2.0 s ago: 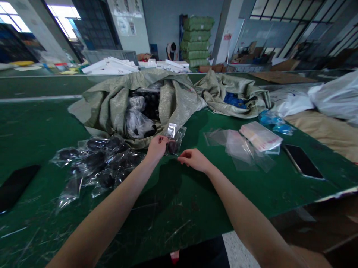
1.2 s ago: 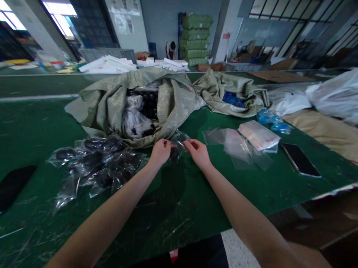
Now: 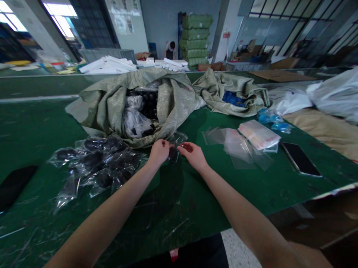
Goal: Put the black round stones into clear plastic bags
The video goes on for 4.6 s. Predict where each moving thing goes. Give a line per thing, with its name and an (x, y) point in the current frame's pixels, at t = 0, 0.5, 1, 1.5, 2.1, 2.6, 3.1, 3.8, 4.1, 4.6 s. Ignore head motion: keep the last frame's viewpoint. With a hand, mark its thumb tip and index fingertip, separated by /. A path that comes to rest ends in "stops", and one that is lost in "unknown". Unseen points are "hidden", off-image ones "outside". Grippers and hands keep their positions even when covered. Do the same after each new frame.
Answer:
clear plastic bag with black stone: (175, 148) (177, 147) (176, 146) (172, 145) (173, 149) (176, 148) (177, 149) (177, 156) (178, 158) (177, 159)
left hand: (169, 142)/(170, 145) (169, 142)/(169, 144) (171, 138)/(172, 141) (167, 136)/(167, 140) (167, 138)/(166, 141) (169, 139)/(169, 141) (171, 138)/(169, 142) (179, 145)/(183, 143) (180, 146)/(182, 144) (178, 147)/(180, 146)
right hand: (178, 147)/(180, 145) (182, 145)/(182, 146) (182, 144)/(185, 146) (176, 152)/(178, 150) (182, 151)/(183, 151) (184, 142)/(184, 144) (187, 140)/(186, 141) (182, 144)/(179, 146) (183, 147)/(178, 148) (182, 149)/(175, 151)

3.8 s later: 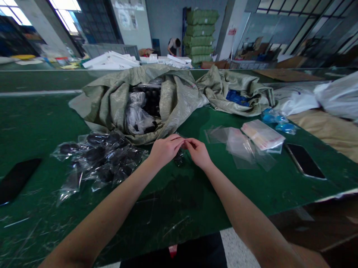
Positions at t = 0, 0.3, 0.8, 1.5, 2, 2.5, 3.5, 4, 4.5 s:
clear plastic bag with black stone: (178, 153) (179, 155) (179, 156) (178, 154) (178, 155) (176, 152) (176, 153) (182, 148) (185, 148)
left hand: (181, 143)/(185, 141) (182, 144)/(185, 142) (180, 145)/(182, 144) (179, 144)/(180, 144) (182, 144)/(183, 143) (170, 134)/(173, 135) (176, 139)/(177, 141) (147, 124)/(142, 126) (178, 143)/(178, 145)
right hand: (184, 142)/(181, 143) (185, 144)/(180, 146) (184, 147)/(177, 148) (184, 146)/(178, 146) (184, 146)/(179, 146) (183, 147)/(179, 148) (183, 147)/(179, 148) (192, 136)/(191, 139) (194, 135)/(194, 135)

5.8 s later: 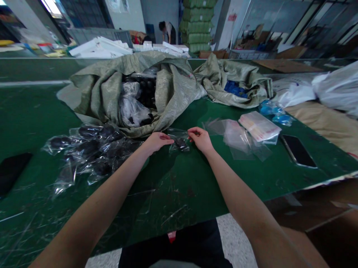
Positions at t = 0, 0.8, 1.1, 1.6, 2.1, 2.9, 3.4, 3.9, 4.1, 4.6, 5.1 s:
left hand: (175, 142)/(171, 140) (173, 141)/(173, 144) (173, 142)/(173, 145) (171, 142)/(170, 144) (171, 143)/(171, 145) (171, 135)/(170, 134) (169, 135)/(168, 134) (169, 135)/(168, 135) (170, 135)/(167, 135) (168, 128)/(168, 135) (171, 135)/(170, 137)
right hand: (188, 133)/(187, 132) (187, 144)/(188, 146) (186, 144)/(188, 148) (191, 142)/(191, 146) (185, 145)/(188, 147) (187, 133)/(188, 132) (187, 132)/(188, 132) (187, 133)/(188, 132) (188, 135)/(188, 133) (191, 128)/(189, 134) (188, 132)/(188, 133)

